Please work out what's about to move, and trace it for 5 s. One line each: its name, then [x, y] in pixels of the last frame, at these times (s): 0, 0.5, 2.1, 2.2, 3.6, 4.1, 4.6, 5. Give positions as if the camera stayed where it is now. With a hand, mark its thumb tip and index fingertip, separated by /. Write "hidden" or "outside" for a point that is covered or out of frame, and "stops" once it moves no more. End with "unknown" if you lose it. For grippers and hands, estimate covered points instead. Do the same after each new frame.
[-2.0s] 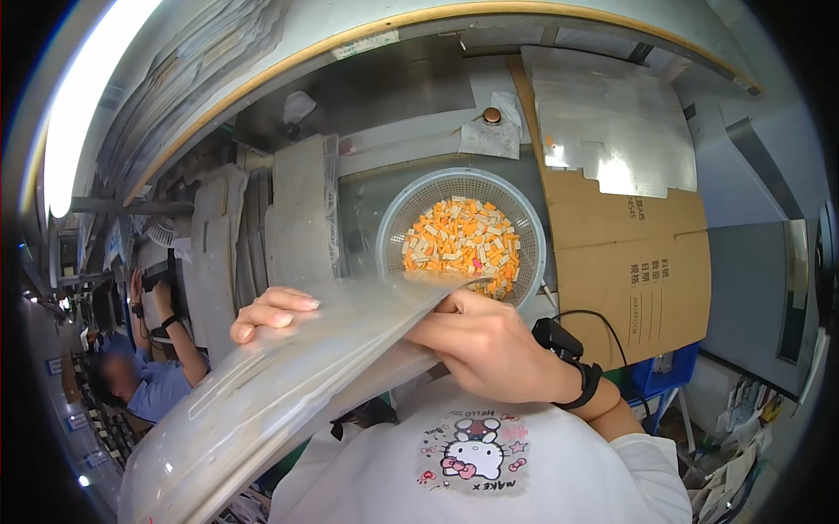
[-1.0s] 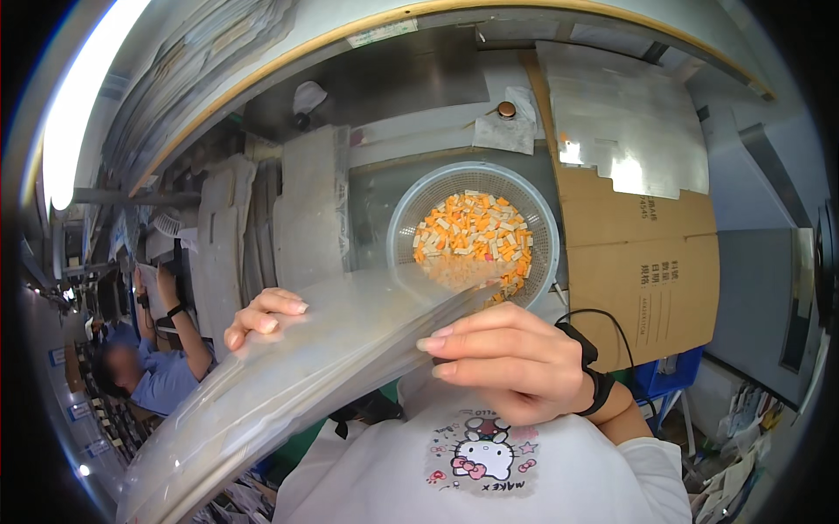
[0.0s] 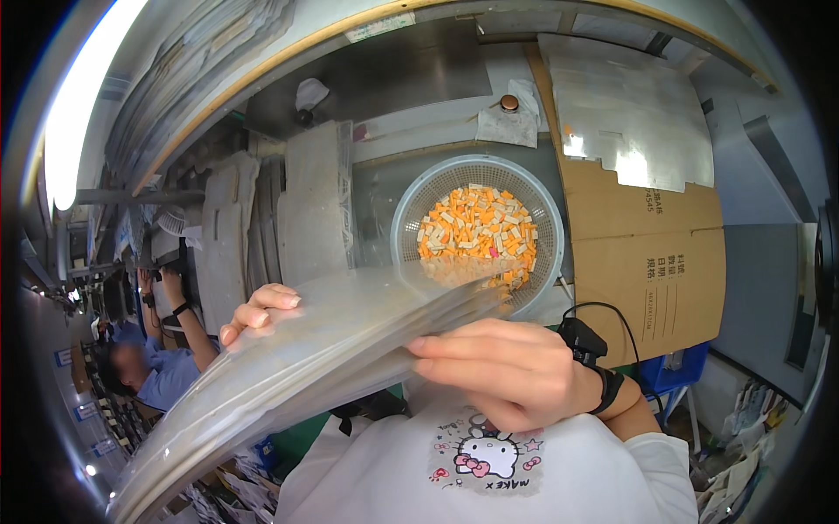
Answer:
stack of translucent plastic sheets: [302, 369] [326, 385] [319, 354] [322, 352] [338, 337] stops
left hand: [247, 367]/[224, 337] [261, 367]/[238, 364] [240, 363]/[223, 344] [239, 365]/[220, 351] [222, 365]/[203, 341] [212, 377]/[190, 347] [221, 381]/[201, 343] [225, 370]/[206, 342]
right hand: [463, 380]/[437, 361] [472, 257]/[444, 227] [443, 278]/[425, 264] [442, 283]/[421, 264] [474, 291]/[460, 270] [505, 305]/[494, 293] [493, 281]/[479, 264] [489, 285]/[473, 257]

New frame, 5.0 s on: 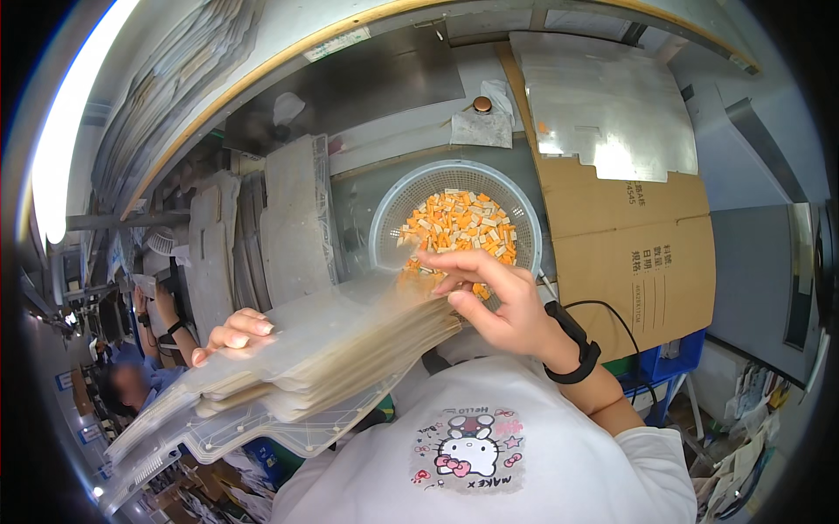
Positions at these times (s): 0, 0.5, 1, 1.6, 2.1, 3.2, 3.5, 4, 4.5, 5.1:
right hand: [459, 292]/[441, 266] [459, 313]/[442, 303] [463, 324]/[446, 315] [432, 314]/[416, 288] [424, 305]/[403, 295] [458, 322]/[436, 317] [438, 318]/[418, 289] [454, 311]/[440, 293] [461, 346]/[444, 338] [418, 323]/[414, 312]

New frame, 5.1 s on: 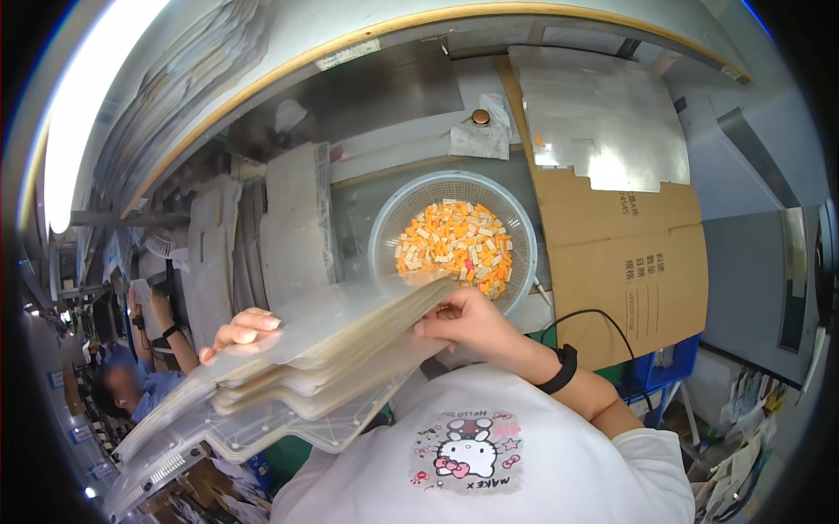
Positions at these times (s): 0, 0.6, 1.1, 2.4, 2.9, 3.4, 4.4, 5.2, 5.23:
stack of translucent plastic sheets: [308, 354] [304, 354] [295, 355] [290, 352] [286, 352] [273, 380] [260, 420] [282, 381] [284, 378]
left hand: [230, 387]/[205, 357] [245, 384]/[208, 353] [206, 396]/[180, 358] [210, 374]/[181, 336] [215, 385]/[188, 345] [233, 383]/[209, 350] [274, 385]/[252, 351] [249, 381]/[226, 351] [250, 380]/[227, 351]
right hand: [420, 328]/[414, 317] [416, 327]/[402, 312] [488, 283]/[476, 269] [411, 316]/[399, 296] [415, 299]/[410, 299] [481, 295]/[456, 264] [354, 388]/[322, 369] [406, 336]/[391, 333] [413, 331]/[395, 324]

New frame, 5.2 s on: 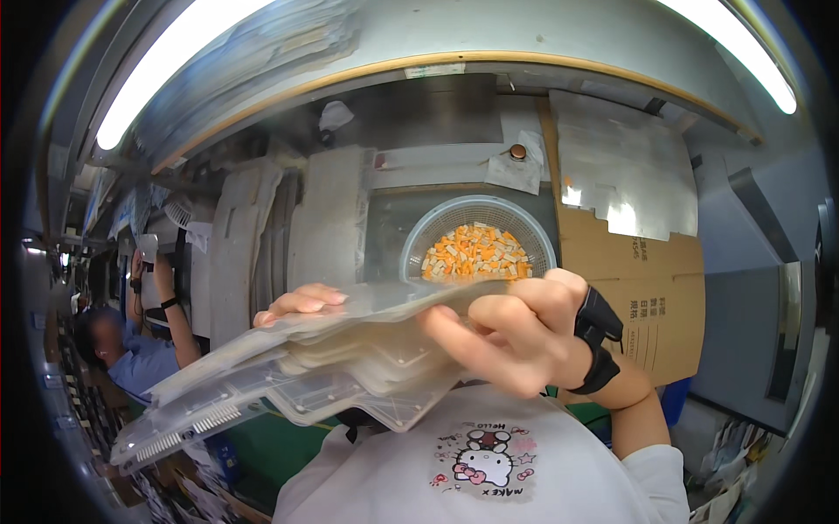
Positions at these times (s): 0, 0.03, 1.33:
stack of translucent plastic sheets: [328, 356] [329, 355] [311, 331]
left hand: [277, 357]/[264, 320] [278, 357]/[265, 320] [229, 345]/[235, 308]
right hand: [465, 324]/[459, 316] [468, 323]/[460, 310] [518, 324]/[515, 298]

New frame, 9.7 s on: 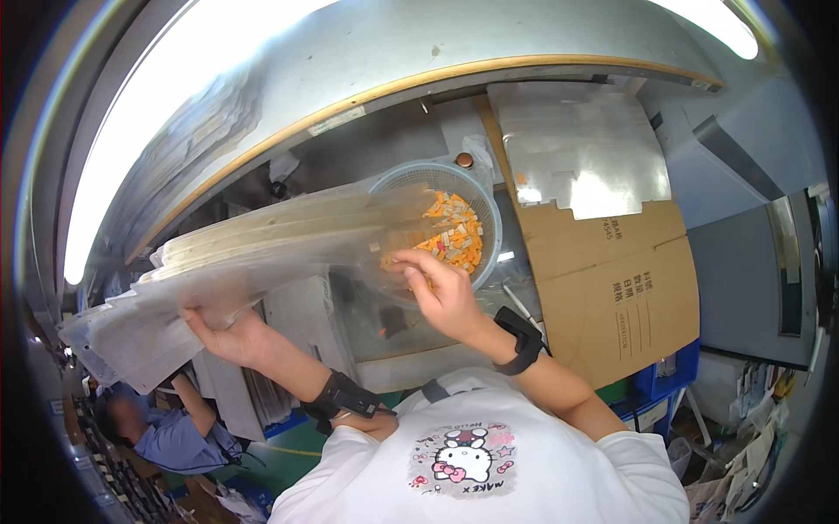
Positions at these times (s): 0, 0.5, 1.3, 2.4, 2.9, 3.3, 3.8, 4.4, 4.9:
stack of translucent plastic sheets: [249, 269] [248, 264] [236, 290] [234, 340] [222, 380] [231, 357] [230, 324] [338, 316] [476, 313]
white pen-like stick: [518, 303] [518, 303] [518, 303] [518, 303] [518, 303] [518, 303] [516, 280] [522, 281] hidden
left hand: [181, 312]/[178, 290] [189, 307]/[185, 287] [201, 325]/[195, 305] [178, 399]/[172, 380] [179, 442]/[174, 427] [184, 426]/[177, 412] [180, 383]/[176, 368] [234, 329]/[239, 307] [408, 334]/[401, 305]
right hand: [410, 274]/[401, 258] [395, 272]/[371, 256] [459, 227]/[453, 211] [470, 335]/[469, 331] [392, 324]/[388, 320] [410, 294]/[400, 275] [514, 302]/[514, 287] [546, 305]/[485, 302] [590, 349]/[592, 319]

